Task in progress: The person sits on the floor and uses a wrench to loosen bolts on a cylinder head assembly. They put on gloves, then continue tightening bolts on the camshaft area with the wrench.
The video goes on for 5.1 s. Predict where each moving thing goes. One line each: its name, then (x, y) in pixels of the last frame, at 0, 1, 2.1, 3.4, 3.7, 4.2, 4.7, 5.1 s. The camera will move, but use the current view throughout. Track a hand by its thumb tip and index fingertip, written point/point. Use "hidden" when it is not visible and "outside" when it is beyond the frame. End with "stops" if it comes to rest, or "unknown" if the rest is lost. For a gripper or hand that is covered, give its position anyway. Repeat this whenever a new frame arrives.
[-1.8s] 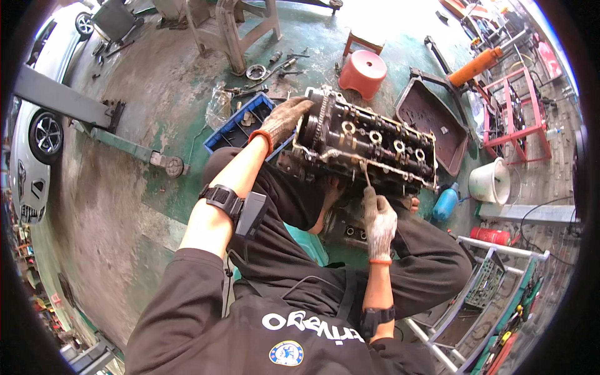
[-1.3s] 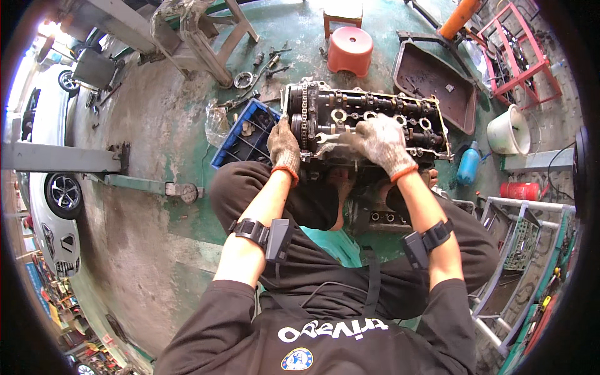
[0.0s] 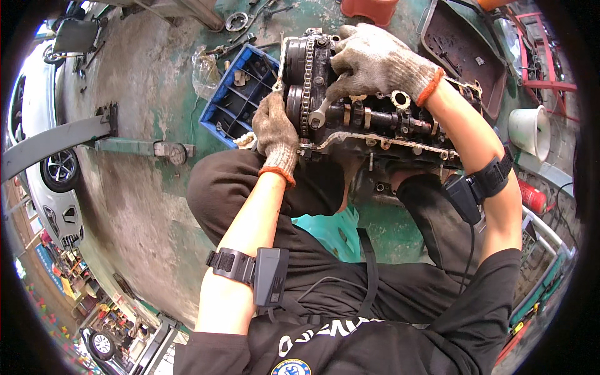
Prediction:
silver combination wrench: (332, 96) (329, 95) (336, 93) (371, 13) (365, 145) (315, 159) (302, 156) (317, 157)
left hand: (274, 91)/(284, 92) (275, 93)/(283, 93) (275, 88)/(284, 88) (280, 86)/(286, 89) (279, 87)/(284, 88) (276, 87)/(287, 87) (278, 83)/(282, 86) (287, 94)/(291, 97)
right hand: (336, 90)/(343, 68) (346, 74)/(335, 64) (358, 84)/(347, 70) (391, 18)/(402, 35) (367, 165)/(356, 166) (312, 181)/(305, 179) (292, 171)/(286, 174) (313, 173)/(304, 176)

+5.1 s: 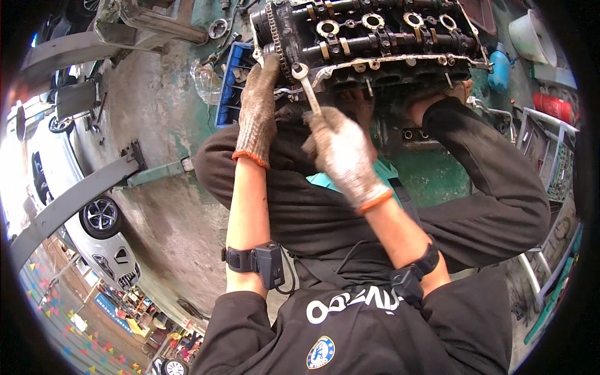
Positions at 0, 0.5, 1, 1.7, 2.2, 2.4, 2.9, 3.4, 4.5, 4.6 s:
silver combination wrench: (312, 100) (327, 92) (327, 92) (317, 93) (326, 90) (333, 81) (332, 95) (400, 43) (346, 82) (347, 84)
left hand: (267, 58)/(277, 62) (286, 65)/(277, 61) (291, 69)/(262, 59) (286, 78)/(271, 68) (287, 72)/(275, 63) (286, 72)/(248, 48) (345, 38)/(340, 27) (339, 33)/(334, 25) (298, 69)/(267, 73) (299, 69)/(271, 69)
right hand: (313, 115)/(308, 124) (351, 93)/(362, 80) (349, 86)/(360, 76) (345, 126)/(334, 95) (348, 120)/(334, 104) (352, 81)/(364, 65) (406, 92)/(375, 92) (500, 65)/(466, 28) (426, 79)/(411, 91) (424, 83)/(412, 97)

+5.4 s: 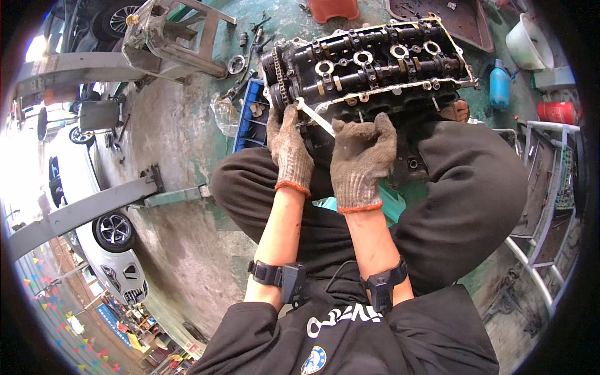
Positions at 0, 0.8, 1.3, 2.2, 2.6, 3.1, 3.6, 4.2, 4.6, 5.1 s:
silver combination wrench: (321, 122) (325, 127) (323, 130) (327, 124) (334, 117) (301, 60) (333, 67) (348, 100) (336, 107) (332, 113)
left hand: (290, 106)/(284, 101) (296, 102)/(282, 101) (288, 108)/(284, 107) (285, 111)/(277, 112) (287, 113)/(275, 116) (292, 117)/(275, 116) (292, 108)/(282, 104) (297, 111)/(279, 107) (286, 110)/(280, 106) (290, 106)/(282, 102)
right hand: (386, 117)/(366, 132) (385, 123)/(368, 130) (393, 131)/(364, 136) (395, 115)/(377, 125) (392, 90)/(381, 90) (295, 1)/(287, 15) (401, 10)/(375, 17) (414, 90)/(390, 89) (400, 100)/(378, 102) (391, 105)/(370, 108)

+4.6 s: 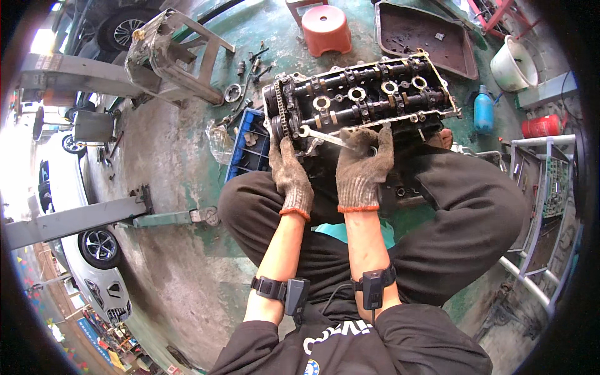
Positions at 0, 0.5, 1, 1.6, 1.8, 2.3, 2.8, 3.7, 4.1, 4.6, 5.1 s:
silver combination wrench: (332, 140) (328, 145) (326, 157) (311, 157) (324, 142) (299, 101) (339, 138) (325, 157) (317, 157) (307, 109) (344, 128)
left hand: (284, 141)/(277, 137) (288, 137)/(280, 133) (291, 132)/(283, 131) (287, 133)/(283, 136) (276, 135)/(281, 137) (287, 134)/(282, 139) (287, 142)/(282, 135) (291, 142)/(283, 134) (299, 145)/(286, 134) (316, 148)/(282, 141) (297, 144)/(286, 142)
right hand: (389, 132)/(370, 134) (381, 138)/(363, 140) (351, 156)/(344, 152) (316, 168)/(317, 166) (338, 145)/(337, 143) (287, 70)/(289, 64) (370, 142)/(369, 133) (349, 174)/(345, 166) (328, 173)/(326, 169) (320, 76)/(317, 67) (385, 120)/(381, 114)

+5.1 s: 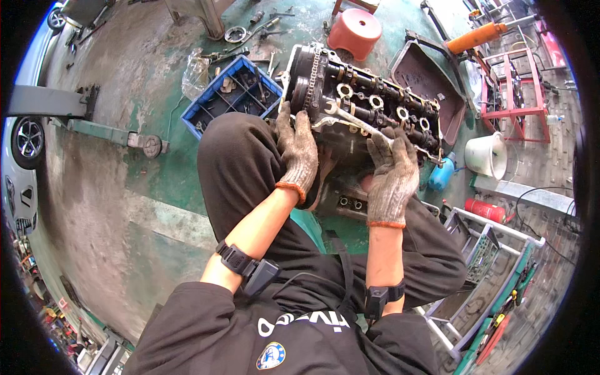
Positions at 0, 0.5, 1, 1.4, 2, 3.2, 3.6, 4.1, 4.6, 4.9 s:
silver combination wrench: (360, 124) (340, 135) (323, 139) (340, 110) (368, 95) (326, 131) (332, 134) (340, 139) (315, 140) (315, 140)
right hand: (401, 138)/(397, 131) (368, 161)/(364, 154) (327, 159)/(327, 157) (354, 118)/(359, 113) (388, 108)/(391, 103) (324, 144)/(320, 153) (355, 70)/(363, 69) (338, 153)/(333, 160) (313, 155)/(307, 162) (313, 155)/(306, 163)

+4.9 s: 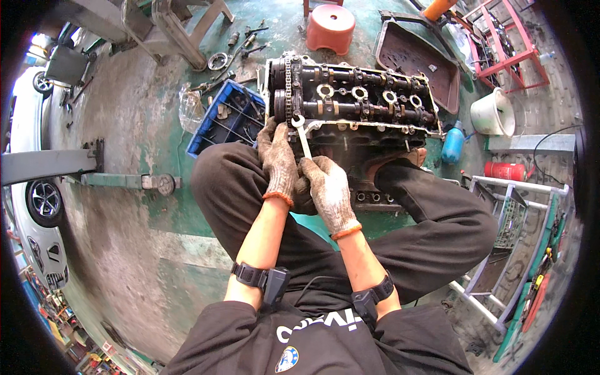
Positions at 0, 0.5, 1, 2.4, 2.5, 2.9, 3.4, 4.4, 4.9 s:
silver combination wrench: (306, 147) (305, 144) (308, 141) (326, 172) (321, 191) (310, 201) (340, 188) (381, 202) (380, 202)
left hand: (282, 124)/(276, 118) (282, 124)/(279, 119) (282, 124)/(280, 118) (290, 122)/(295, 102) (286, 117)/(297, 101) (280, 116)/(296, 103) (286, 113)/(296, 106) (283, 117)/(293, 102) (287, 110)/(287, 103)
right hand: (306, 162)/(302, 171) (304, 159)/(298, 167) (307, 155)/(305, 168) (331, 193)/(326, 202) (328, 209)/(324, 218) (315, 219)/(313, 226) (340, 203)/(332, 208) (376, 210)/(367, 217) (372, 211)/(364, 217)

